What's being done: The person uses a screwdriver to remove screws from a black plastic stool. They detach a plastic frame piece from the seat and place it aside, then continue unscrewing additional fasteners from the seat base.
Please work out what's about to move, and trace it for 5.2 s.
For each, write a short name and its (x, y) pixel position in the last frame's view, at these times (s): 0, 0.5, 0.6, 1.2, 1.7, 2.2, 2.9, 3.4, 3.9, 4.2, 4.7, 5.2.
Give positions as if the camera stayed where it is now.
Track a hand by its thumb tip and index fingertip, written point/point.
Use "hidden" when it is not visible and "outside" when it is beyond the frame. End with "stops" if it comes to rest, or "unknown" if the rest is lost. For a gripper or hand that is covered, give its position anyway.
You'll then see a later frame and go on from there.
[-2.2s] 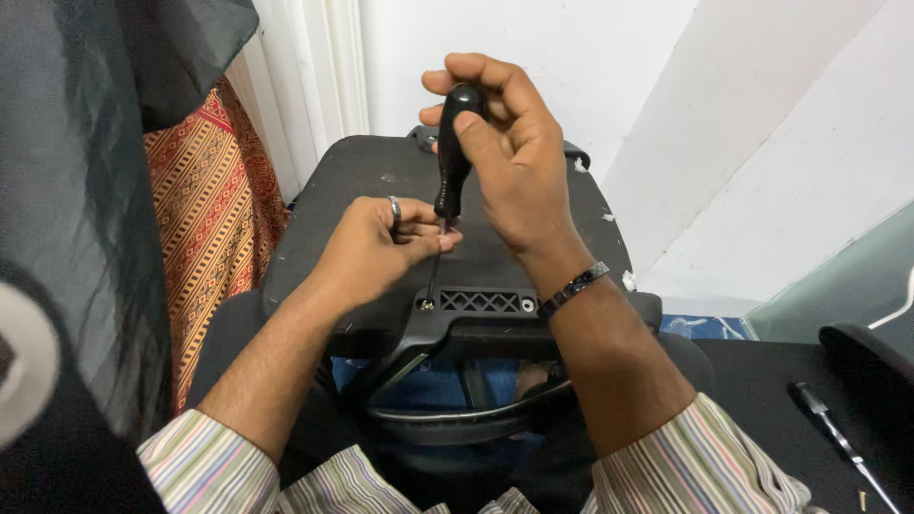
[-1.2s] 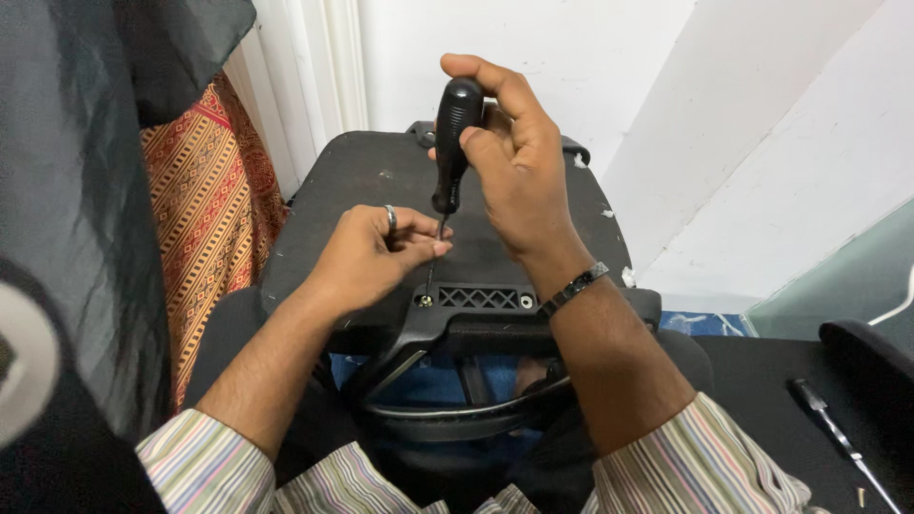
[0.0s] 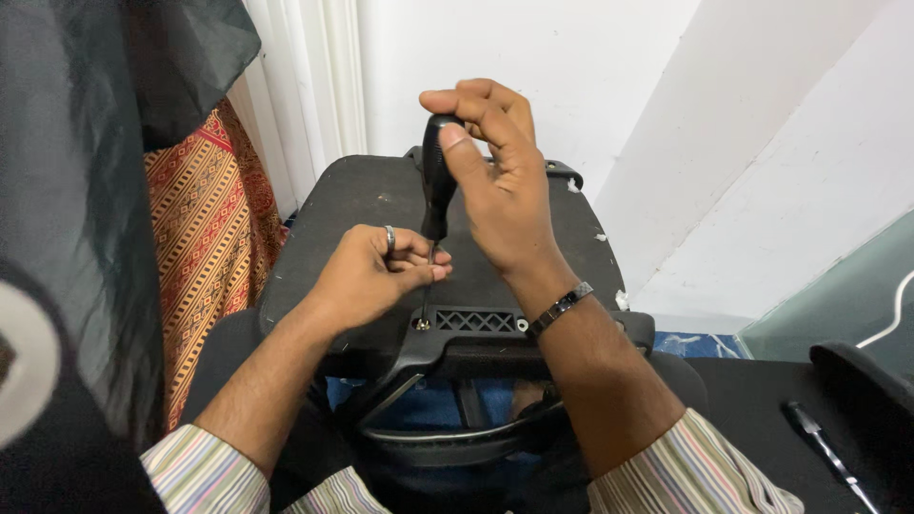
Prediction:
large black-handled screwdriver: (434, 221) (430, 219) (426, 220) (434, 221) (366, 189) (325, 253) (333, 261) (337, 264) (507, 237) (727, 309) (762, 387) (732, 342)
small metal screw: (423, 324) (421, 323) (421, 322) (422, 322) (421, 321) (423, 319) (425, 320) (440, 284) (645, 293) (752, 334) hidden hidden
left hand: (444, 269)/(446, 262) (438, 264)/(431, 262) (438, 265)/(414, 264) (442, 270)/(438, 262) (383, 226)/(389, 210) (332, 268)/(345, 261) (339, 272)/(353, 265) (343, 273)/(357, 268) (516, 247)/(525, 252) (729, 322)/(741, 334) (750, 405)/(764, 410) (715, 361)/(731, 368)
right hand: (448, 128)/(427, 105) (443, 130)/(423, 97) (426, 136)/(421, 95) (428, 139)/(422, 88) (445, 185)/(440, 157) (428, 318)/(408, 311) (427, 323)/(408, 311) (441, 291)/(427, 273) (613, 275)/(615, 266) (759, 340)/(763, 331) (791, 457)/(789, 448) (816, 324)/(789, 309)

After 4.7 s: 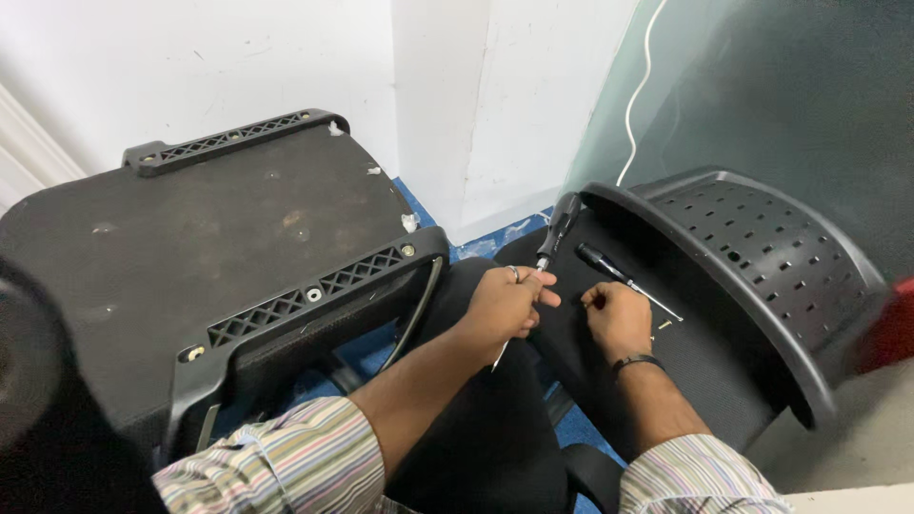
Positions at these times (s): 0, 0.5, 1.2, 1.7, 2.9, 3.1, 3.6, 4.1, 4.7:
large black-handled screwdriver: (543, 263) (495, 237) (405, 154) (384, 162) (391, 163) (395, 163) (398, 150) (404, 151) (390, 154)
left hand: (537, 282)/(551, 281) (486, 260)/(504, 259) (404, 240)/(412, 228) (404, 237)/(410, 227) (410, 241)/(411, 239) (411, 243)/(409, 242) (392, 226)/(407, 225) (380, 223)/(399, 223) (406, 252)/(411, 234)
right hand: (592, 305)/(589, 298) (545, 196)/(529, 190) (397, 98)/(398, 1) (341, 26)/(337, 36) outside/(362, 50) outside/(356, 57) (402, 13)/(369, 23) (385, 14)/(377, 15) (350, 49)/(359, 8)

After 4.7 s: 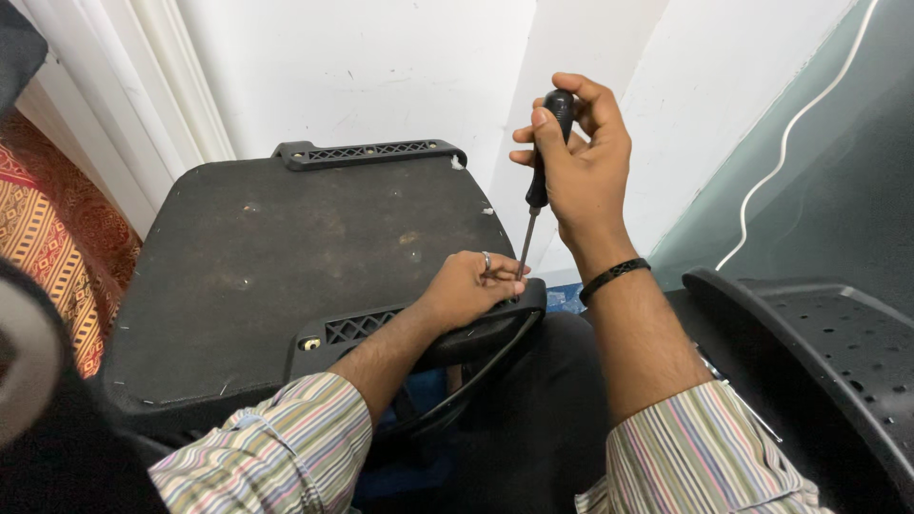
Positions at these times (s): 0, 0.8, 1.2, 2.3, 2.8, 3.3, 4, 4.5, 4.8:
left hand: (520, 286)/(525, 271) (517, 278)/(520, 271) (516, 274)/(521, 265) (516, 276)/(524, 268) (516, 275)/(523, 269) (521, 270)/(521, 268) (536, 245)/(530, 243) (541, 243)/(517, 241) (542, 243)/(517, 242)
right hand: (541, 110)/(554, 80) (575, 117)/(563, 87) (556, 110)/(558, 84) (525, 119)/(569, 96) (528, 115)/(556, 90) (526, 119)/(536, 88) (550, 109)/(548, 90) (550, 113)/(564, 72) (553, 116)/(553, 77)

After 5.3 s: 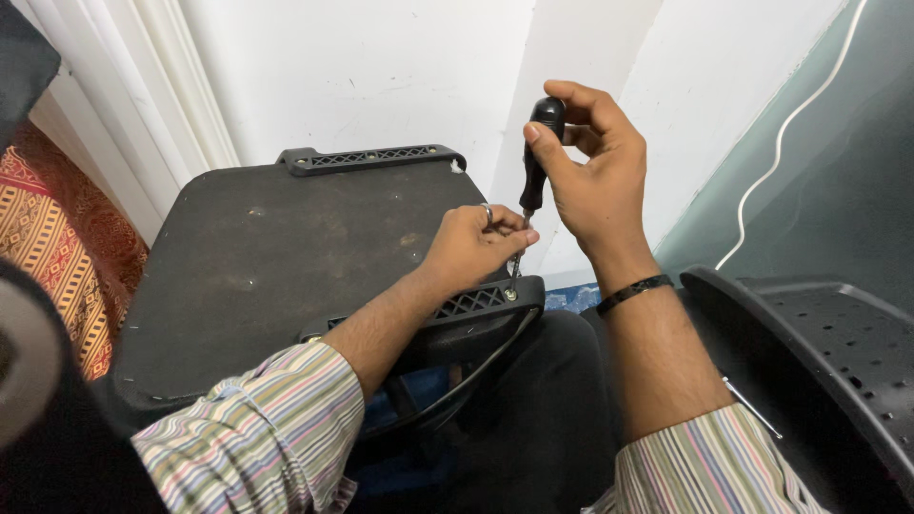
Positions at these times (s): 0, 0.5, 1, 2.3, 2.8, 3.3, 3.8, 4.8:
large black-handled screwdriver: (531, 200) (541, 199) (537, 199) (541, 198) (546, 197) (546, 199) (543, 198) (526, 178)
left hand: (532, 237)/(525, 237) (550, 216)/(540, 194) (548, 224)/(519, 193) (541, 227)/(534, 214) (545, 231)/(537, 214) (545, 243)/(541, 235) (544, 248)/(530, 239) (523, 231)/(511, 218)
right hand: (527, 125)/(544, 84) (570, 121)/(559, 89) (546, 127)/(556, 90) (574, 124)/(564, 86) (562, 124)/(574, 85) (571, 121)/(567, 89) (577, 117)/(564, 85) (593, 149)/(596, 101)

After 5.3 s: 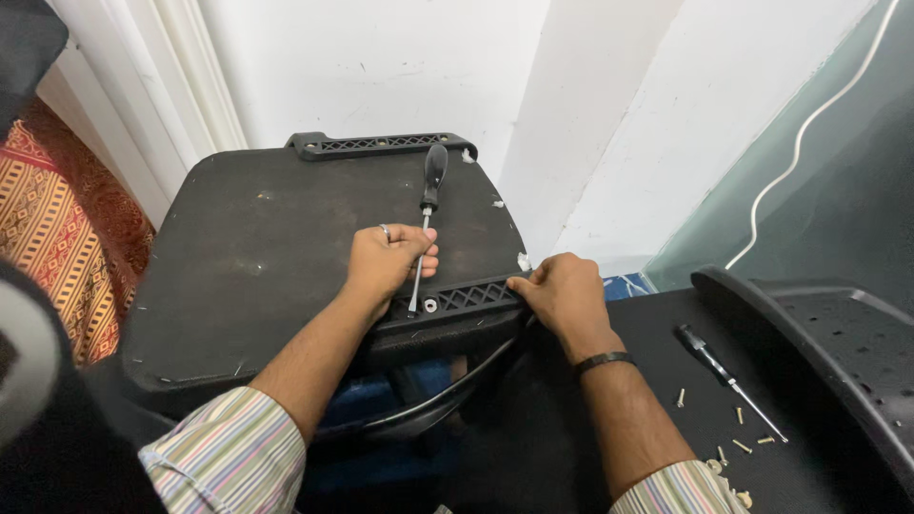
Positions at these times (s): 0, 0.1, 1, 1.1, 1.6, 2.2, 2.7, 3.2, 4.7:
large black-handled screwdriver: (427, 218) (426, 221) (425, 219) (427, 220) (424, 221) (425, 223) (424, 223) (424, 223) (460, 224)
small metal screw: hidden hidden hidden (522, 286) (518, 287) (518, 284) (517, 284) hidden (677, 400)
left hand: (431, 233)/(431, 241) (430, 234)/(430, 242) (427, 237)/(429, 243) (427, 238)/(429, 242) (424, 237)/(427, 241) (423, 236)/(425, 241) (420, 236)/(425, 240) (421, 236)/(425, 241) (451, 242)/(454, 246)
right hand: (511, 284)/(536, 289) (520, 285)/(530, 284) (519, 290)/(534, 287) (523, 287)/(521, 281) (522, 287)/(510, 279) (521, 283)/(518, 274) (522, 290)/(516, 277) (515, 286)/(527, 271) (690, 417)/(689, 401)

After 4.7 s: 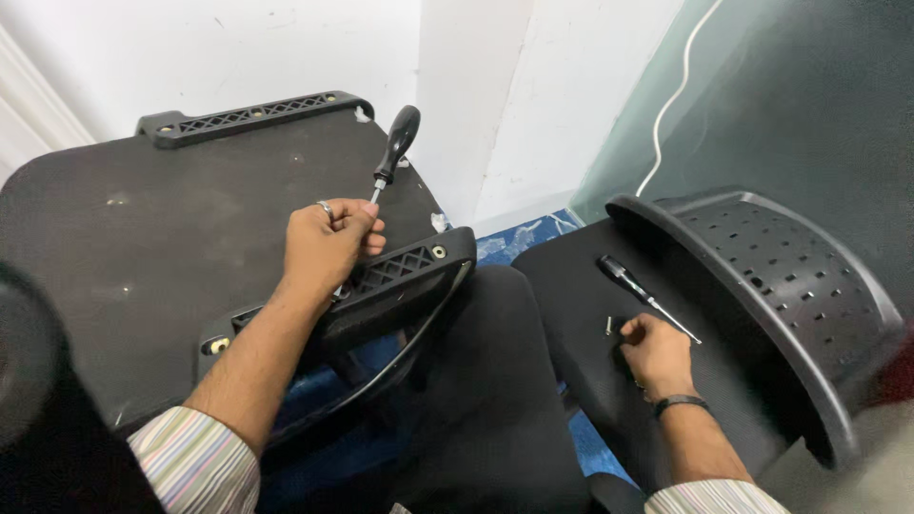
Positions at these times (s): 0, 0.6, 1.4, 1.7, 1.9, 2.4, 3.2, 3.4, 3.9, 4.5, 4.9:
large black-handled screwdriver: (378, 187) (271, 159) (260, 192) (242, 222) (249, 224) (244, 221) (237, 227) (245, 229) (180, 215) (167, 225) (68, 230)
black plastic armrest frame: (347, 291) (357, 288) (569, 110) (866, 140) (826, 251) (806, 286) (698, 326) (704, 333) stops
black chair seat: (221, 254) (221, 254) (221, 254) (221, 254) (221, 254) (221, 254) (221, 254) (208, 255) (183, 241) (241, 209) (224, 231)
left hand: (371, 208)/(376, 212) (266, 178)/(281, 190) (265, 284)/(257, 249) (274, 287)/(231, 264) (280, 286)/(236, 264) (280, 285)/(235, 264) (275, 285)/(226, 269) (277, 278)/(233, 270) (197, 240)/(168, 273) (175, 248)/(155, 256) (92, 249)/(66, 262)
right hand: (629, 349)/(628, 335) (392, 325)/(368, 253) (604, 189)/(595, 145) (760, 173)/(771, 168) (778, 194)/(762, 189) (706, 239)/(743, 233) (693, 258)/(670, 246) (572, 176)/(557, 189) (356, 280)/(418, 262) (399, 248)/(440, 210) (295, 351)/(352, 298)

